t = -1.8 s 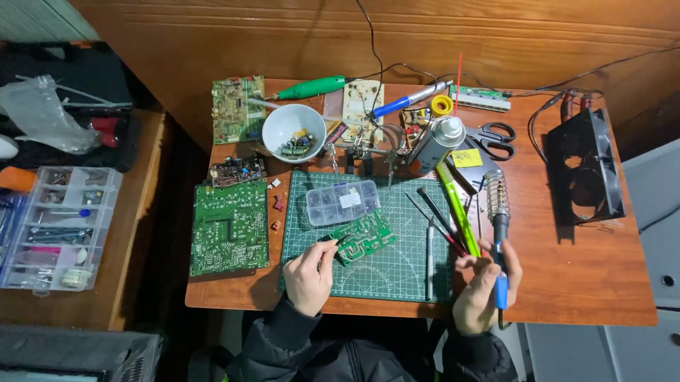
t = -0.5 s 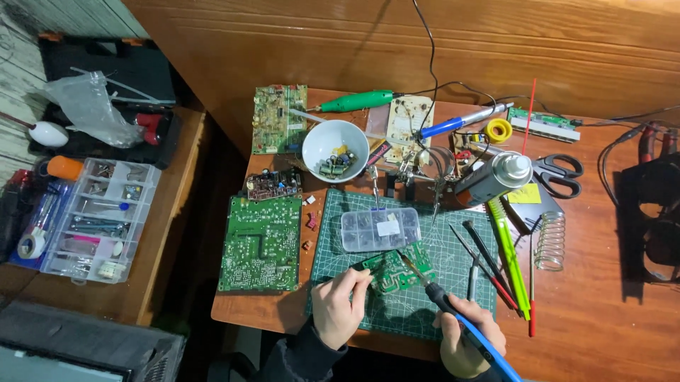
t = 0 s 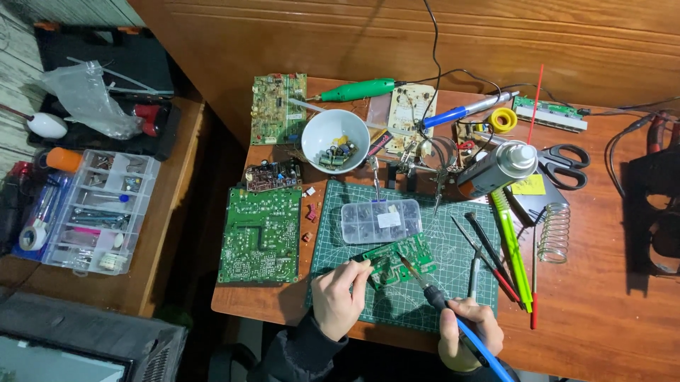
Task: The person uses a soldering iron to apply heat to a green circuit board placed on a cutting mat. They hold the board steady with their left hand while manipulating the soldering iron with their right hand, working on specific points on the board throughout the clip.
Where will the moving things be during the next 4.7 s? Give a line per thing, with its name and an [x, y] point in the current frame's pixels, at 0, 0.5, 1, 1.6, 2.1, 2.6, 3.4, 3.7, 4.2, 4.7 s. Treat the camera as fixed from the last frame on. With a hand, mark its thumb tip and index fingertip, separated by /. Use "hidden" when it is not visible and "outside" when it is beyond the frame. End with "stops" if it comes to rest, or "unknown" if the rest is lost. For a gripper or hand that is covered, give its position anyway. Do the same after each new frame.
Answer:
blue-handled soldering iron: [446, 309] [443, 313] [443, 314] [441, 313] [442, 313] [441, 314] [436, 312] [435, 312] stops
right hand: [447, 311]/[453, 311] [445, 312]/[449, 314] [443, 314]/[446, 313] [442, 313]/[446, 311] [442, 314]/[446, 314] [442, 314]/[446, 314] [435, 312]/[439, 312] [433, 312]/[437, 311] [429, 315]/[435, 314] [424, 315]/[431, 315]

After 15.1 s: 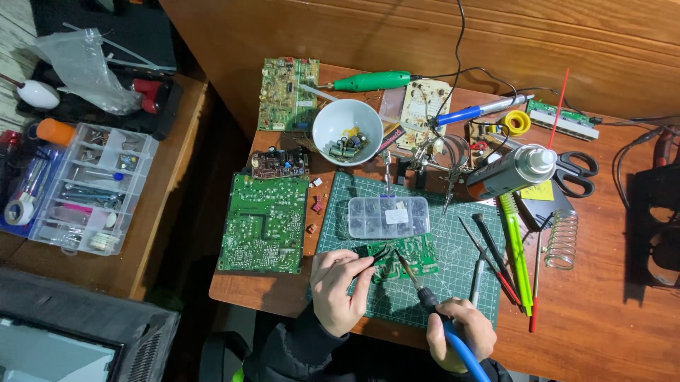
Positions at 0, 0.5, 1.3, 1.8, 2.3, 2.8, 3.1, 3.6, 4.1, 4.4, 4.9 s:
blue-handled soldering iron: [437, 311] [442, 313] [437, 310] [438, 310] [437, 309] [439, 312] [439, 311] [438, 313] [441, 315] [451, 317] [456, 316]
black tweezers: [375, 259] [375, 258] [372, 258] [371, 259] [371, 259] [371, 259] [372, 259] [371, 259] [370, 259] [350, 249] [383, 230]
left hand: [371, 270]/[371, 261] [369, 267]/[370, 258] [365, 267]/[369, 258] [364, 267]/[368, 257] [365, 267]/[369, 257] [364, 267]/[368, 258] [364, 267]/[369, 257] [364, 267]/[368, 257] [364, 268]/[367, 255] [352, 251]/[355, 247] [385, 235]/[376, 224]
right hand: [433, 313]/[439, 311] [440, 315]/[443, 313] [435, 311]/[439, 309] [436, 313]/[440, 310] [436, 312]/[439, 309] [439, 313]/[442, 312] [436, 312]/[439, 311] [436, 315]/[439, 314] [442, 318]/[445, 314] [453, 319]/[456, 315] [456, 319]/[461, 312]

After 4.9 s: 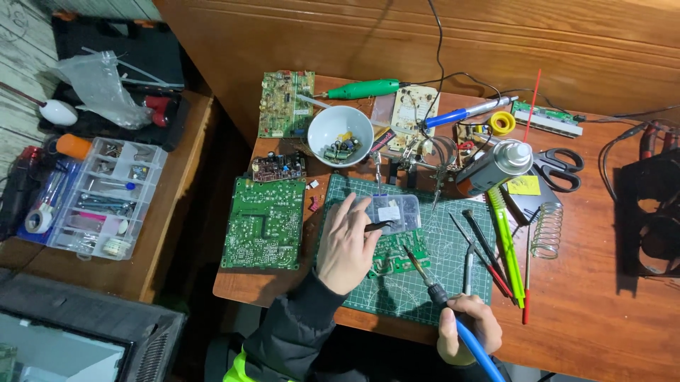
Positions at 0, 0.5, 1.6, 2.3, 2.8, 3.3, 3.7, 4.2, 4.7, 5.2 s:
small green circuit board: [391, 255] [391, 255] [391, 266] stops
black tweezers: [375, 226] [383, 229] [352, 265] [362, 255] [366, 255] [362, 257] [362, 260] [364, 263] [364, 266] [368, 270]
left hand: [377, 230]/[368, 221] [377, 234]/[372, 235] [357, 271]/[355, 249] [385, 284]/[373, 244] [389, 284]/[379, 243] [389, 286]/[377, 248] [390, 285]/[380, 251] [390, 283]/[384, 254] [389, 282]/[384, 256] [392, 281]/[388, 260]
right hand: [446, 309]/[452, 303] [447, 309]/[452, 305] [452, 309]/[457, 305] [452, 315]/[454, 311] [462, 321]/[451, 300] [445, 303]/[452, 307] [442, 306]/[447, 321] [439, 307]/[444, 320] [444, 309]/[447, 322] [446, 310]/[448, 324]

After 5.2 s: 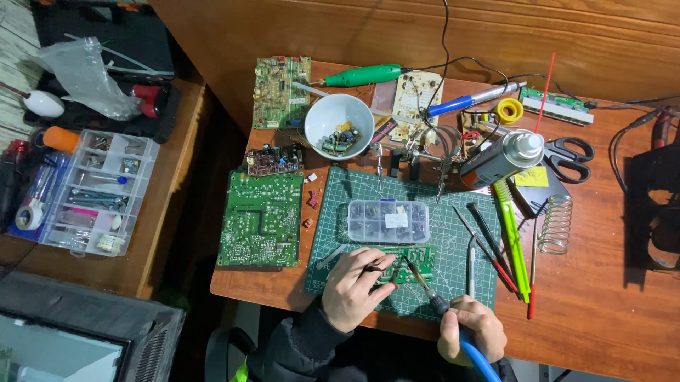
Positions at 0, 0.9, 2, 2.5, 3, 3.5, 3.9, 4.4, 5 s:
right hand: [452, 308]/[453, 323] [451, 311]/[450, 323] [451, 307]/[452, 318] [449, 308]/[450, 315] stops

